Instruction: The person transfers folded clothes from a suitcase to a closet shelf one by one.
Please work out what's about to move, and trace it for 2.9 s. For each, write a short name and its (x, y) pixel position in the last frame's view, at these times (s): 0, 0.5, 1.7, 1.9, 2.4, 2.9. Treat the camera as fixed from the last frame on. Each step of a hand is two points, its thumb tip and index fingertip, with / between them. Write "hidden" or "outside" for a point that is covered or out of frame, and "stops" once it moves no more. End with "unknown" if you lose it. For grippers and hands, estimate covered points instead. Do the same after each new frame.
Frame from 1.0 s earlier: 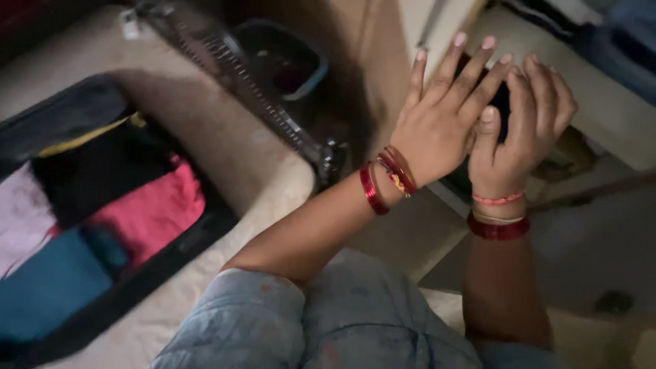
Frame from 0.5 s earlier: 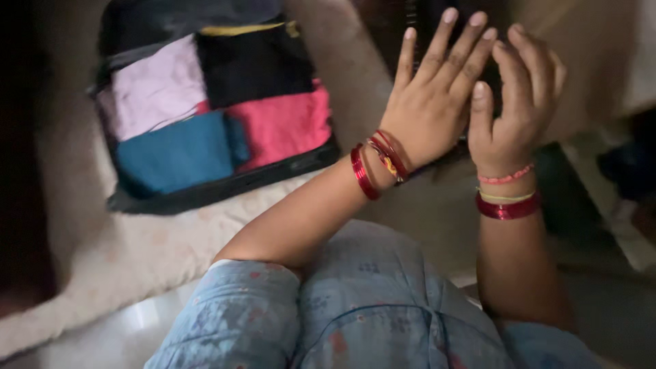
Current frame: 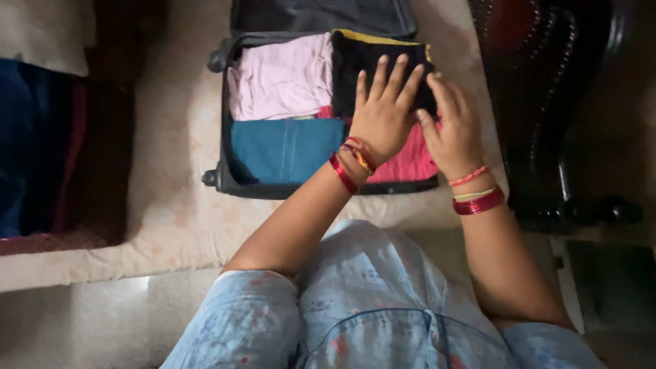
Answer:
folded black garment: (377, 78) (377, 78) (393, 71) (389, 74) (376, 89) (381, 92)
left hand: (415, 115)/(418, 67) (347, 123)/(335, 97) (364, 73)/(347, 50) (355, 76)/(342, 53) (338, 96)/(317, 49) (343, 106)/(344, 63)
right hand: (419, 112)/(431, 76) (360, 123)/(358, 94) (388, 119)/(386, 127) (421, 106)/(397, 101) (406, 98)/(424, 67) (415, 103)/(415, 74)

